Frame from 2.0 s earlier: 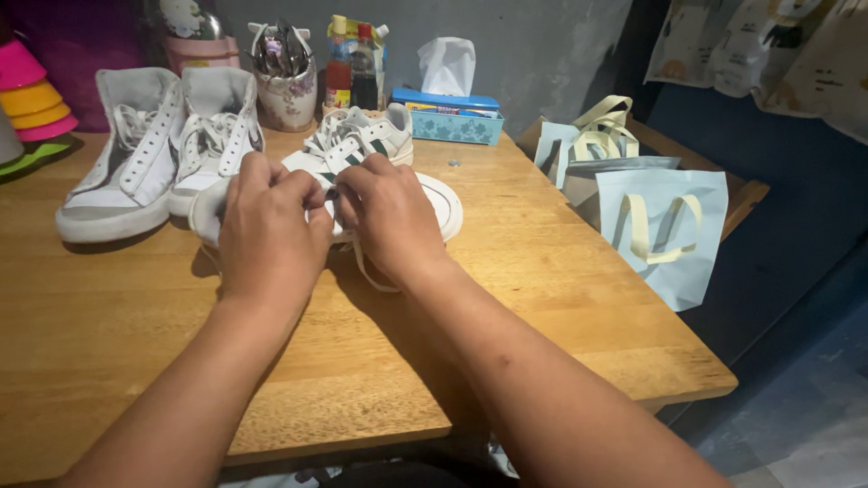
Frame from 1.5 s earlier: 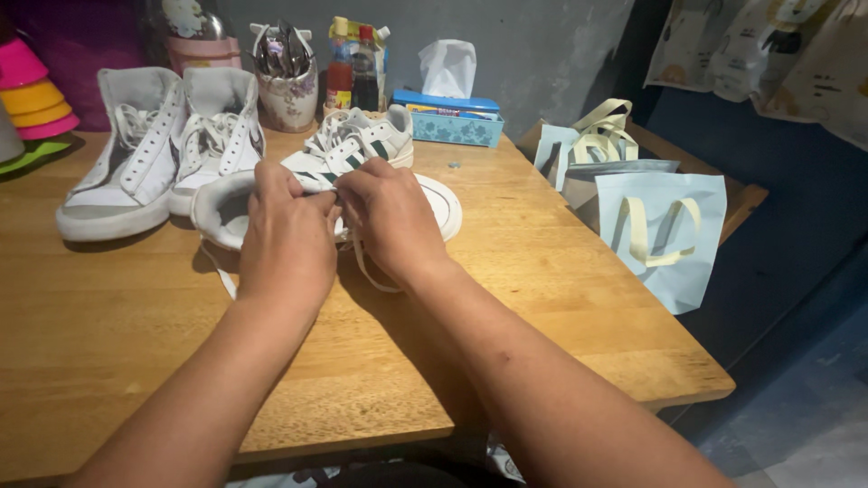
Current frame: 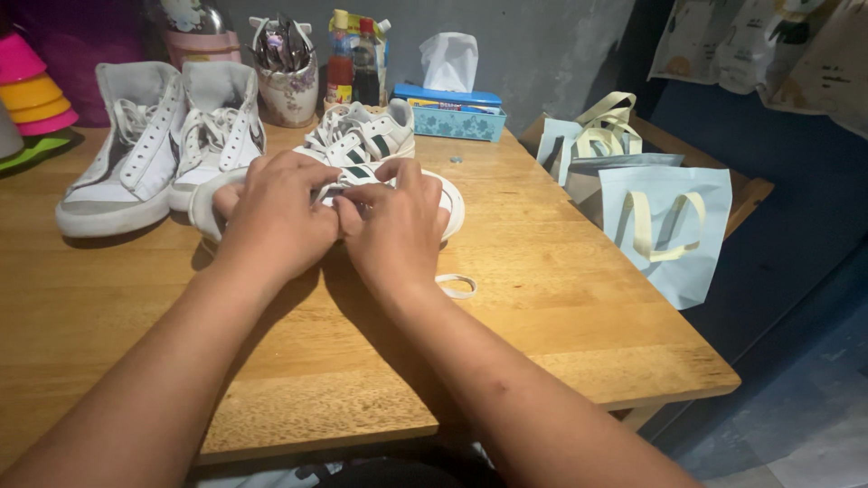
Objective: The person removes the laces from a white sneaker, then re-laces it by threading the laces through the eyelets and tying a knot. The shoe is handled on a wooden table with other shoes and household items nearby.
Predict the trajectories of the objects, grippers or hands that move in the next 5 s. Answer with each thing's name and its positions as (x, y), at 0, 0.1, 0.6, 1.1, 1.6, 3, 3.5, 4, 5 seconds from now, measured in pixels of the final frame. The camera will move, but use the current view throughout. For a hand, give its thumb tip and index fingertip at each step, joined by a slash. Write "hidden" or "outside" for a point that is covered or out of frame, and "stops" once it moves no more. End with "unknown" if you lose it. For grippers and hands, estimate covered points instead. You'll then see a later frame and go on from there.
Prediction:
white sneaker with green stripes: (332, 201) (334, 200) (331, 202) (338, 224) (335, 231) (328, 236) (326, 233) (334, 231) (333, 231)
white shoelace: (330, 194) (331, 194) (331, 199) (346, 203) (348, 204) (340, 204) (340, 203) (359, 226) (359, 226)
left hand: (325, 207)/(333, 178) (326, 203)/(334, 180) (324, 201)/(336, 174) (346, 192)/(338, 194) (349, 188)/(343, 194) (329, 175)/(319, 145) (334, 179)/(321, 166) (333, 179)/(325, 166) (340, 181)/(329, 169)
right hand: (340, 207)/(344, 199) (337, 207)/(343, 201) (337, 203)/(346, 211) (349, 198)/(356, 209) (349, 201)/(362, 216) (343, 199)/(356, 207) (354, 202)/(367, 219) (349, 307)/(373, 336) (376, 261)/(396, 264)

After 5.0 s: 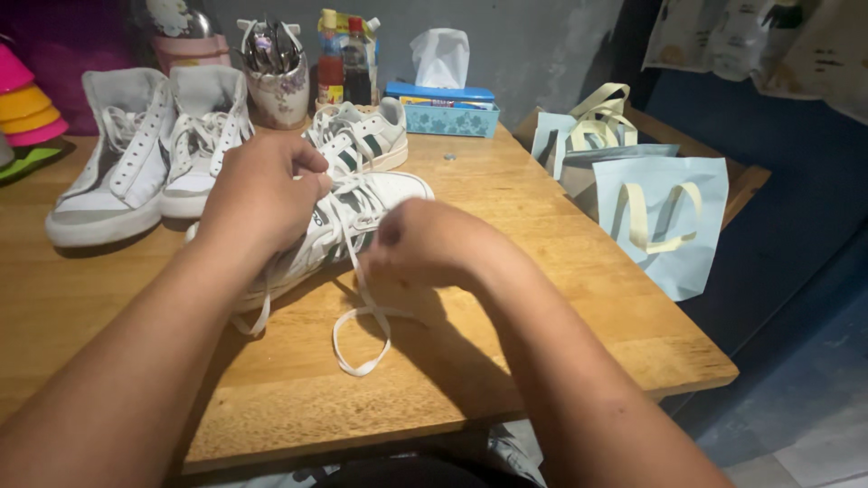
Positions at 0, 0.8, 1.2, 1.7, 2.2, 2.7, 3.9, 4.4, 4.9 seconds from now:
white sneaker with green stripes: (323, 233) (321, 232) (318, 235) (320, 237) (320, 235) (326, 235) (289, 271) (279, 284) (280, 284)
white shoelace: (347, 233) (341, 218) (339, 224) (340, 219) (353, 225) (342, 253) (260, 225) (263, 238) (266, 237)
left hand: (327, 183)/(316, 171) (327, 182)/(315, 169) (329, 183)/(316, 167) (331, 186)/(324, 171) (331, 185)/(321, 170) (332, 189)/(332, 172) (289, 162)/(297, 142) (273, 179)/(295, 164) (279, 199)/(287, 182)
right hand: (365, 262)/(387, 265) (338, 209)/(352, 238) (338, 206)/(359, 234) (340, 210)/(355, 232) (360, 218)/(361, 231) (349, 255)/(368, 274) (311, 263)/(333, 214) (298, 233)/(295, 215) (313, 240)/(306, 222)

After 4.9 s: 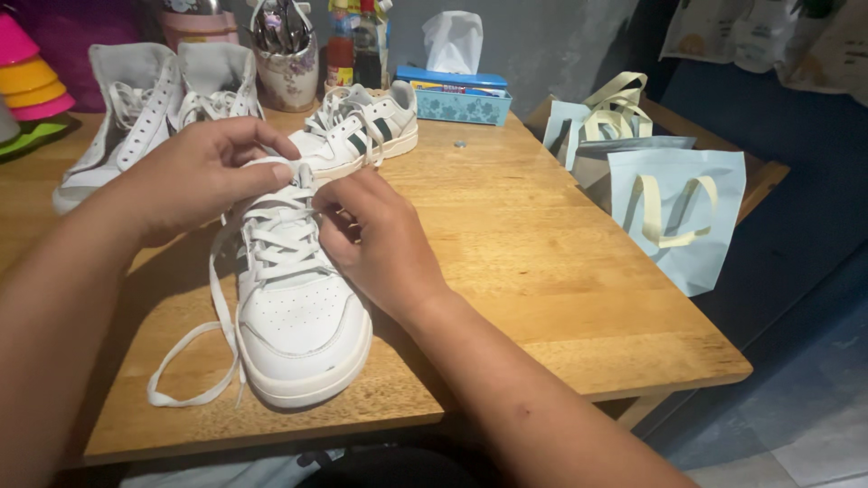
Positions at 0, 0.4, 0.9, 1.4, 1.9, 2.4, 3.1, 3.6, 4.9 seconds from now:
white sneaker with green stripes: (289, 266) (288, 267) (288, 267) (288, 267) (289, 266) (290, 267) (289, 269) (289, 264) (329, 265)
white shoelace: (275, 217) (277, 218) (287, 216) (287, 215) (290, 217) (285, 214) (277, 208) (256, 206) (302, 219)
left hand: (289, 179)/(297, 162) (263, 203)/(268, 159) (289, 218)/(283, 160) (281, 201)/(276, 205) (290, 215)/(273, 205) (277, 202)/(264, 210) (258, 187)/(239, 195) (246, 204)/(228, 208) (307, 152)/(312, 158)
right hand: (324, 221)/(317, 202) (304, 213)/(308, 209) (322, 215)/(326, 203) (325, 213)/(320, 207) (332, 219)/(321, 197) (325, 208)/(316, 205) (301, 225)/(300, 203) (305, 225)/(291, 205) (302, 179)/(317, 183)

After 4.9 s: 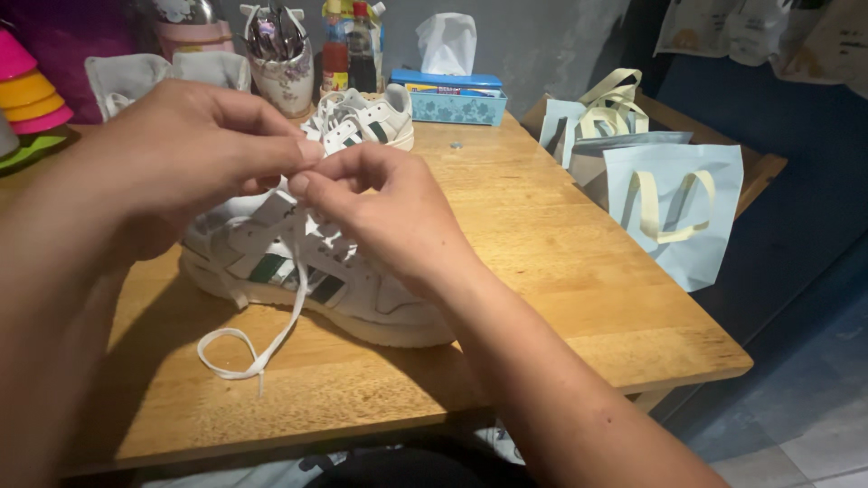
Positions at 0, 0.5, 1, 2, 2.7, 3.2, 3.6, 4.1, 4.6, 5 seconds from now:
white sneaker with green stripes: (320, 268) (320, 268) (320, 268) (320, 268) (320, 268) (320, 268) (320, 268) (321, 269) (314, 267) (303, 262)
white shoelace: (298, 224) (298, 225) (303, 212) (322, 183) (360, 141) (318, 202) (316, 211) (302, 222) (295, 229) (286, 222)
left hand: (301, 158)/(307, 163) (307, 143)/(306, 150) (307, 121)/(309, 141) (336, 143)/(335, 149) (258, 193)/(268, 224) (285, 193)/(273, 180) (304, 197)/(285, 178) (280, 238)/(271, 228) (276, 223)/(269, 237) (278, 220)/(269, 238)
right hand: (297, 184)/(312, 188) (301, 174)/(308, 187) (303, 170)/(297, 178) (360, 108)/(359, 130) (454, 62)/(443, 84) (379, 154)/(433, 180) (318, 177)/(316, 194) (328, 228)/(318, 217) (306, 244)/(307, 238) (291, 243)/(304, 239)

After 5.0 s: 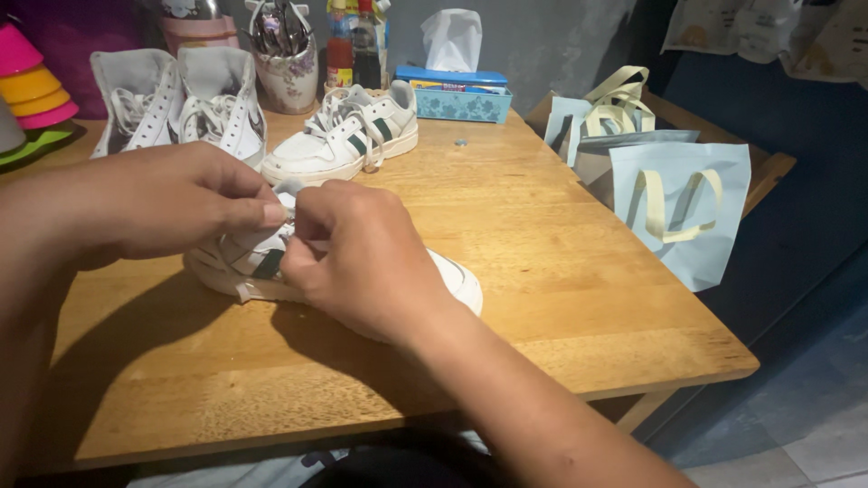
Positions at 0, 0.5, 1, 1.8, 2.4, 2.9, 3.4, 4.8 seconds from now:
white sneaker with green stripes: (305, 260) (319, 262) (321, 262) (319, 272) (324, 273) (330, 265) (343, 273) (342, 278)
white shoelace: (289, 220) (279, 226) (275, 220) (297, 229) (285, 229) (304, 212) hidden (324, 214)
left hand: (280, 217)/(272, 235) (264, 233)/(266, 246) (261, 219)/(264, 239) (285, 254)/(272, 241) (289, 252)/(274, 255) (291, 243)/(284, 249) (281, 255)/(278, 258) (292, 237)/(280, 262)
right hand: (293, 241)/(307, 237) (272, 271)/(266, 229) (265, 262)/(258, 229) (291, 226)/(297, 227) (294, 216)/(301, 234) (327, 154)/(332, 166) unknown

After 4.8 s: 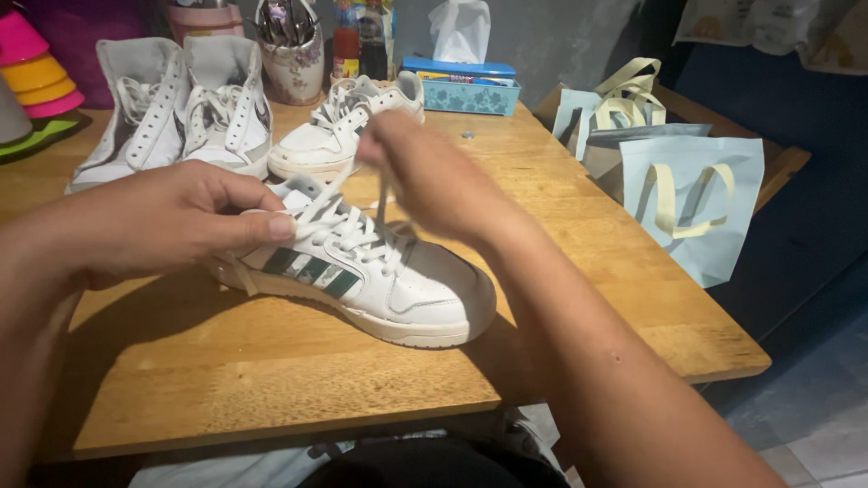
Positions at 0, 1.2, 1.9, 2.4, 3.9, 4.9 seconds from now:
white sneaker with green stripes: (350, 268) (333, 252) (308, 264) (304, 266) (328, 214) (335, 141)
white shoelace: (332, 203) (332, 217) (332, 217) (331, 231) (345, 208) (345, 208)
left hand: (299, 227)/(287, 251) (325, 185)/(313, 162) (274, 298)/(306, 211) (274, 299)/(289, 189) (240, 226)/(339, 118) (321, 190)/(268, 78)
right hand: (357, 159)/(368, 163) (362, 232)/(389, 200) (334, 231)/(373, 209) (326, 208)/(367, 211) (363, 162)/(375, 124) (396, 186)/(391, 118)

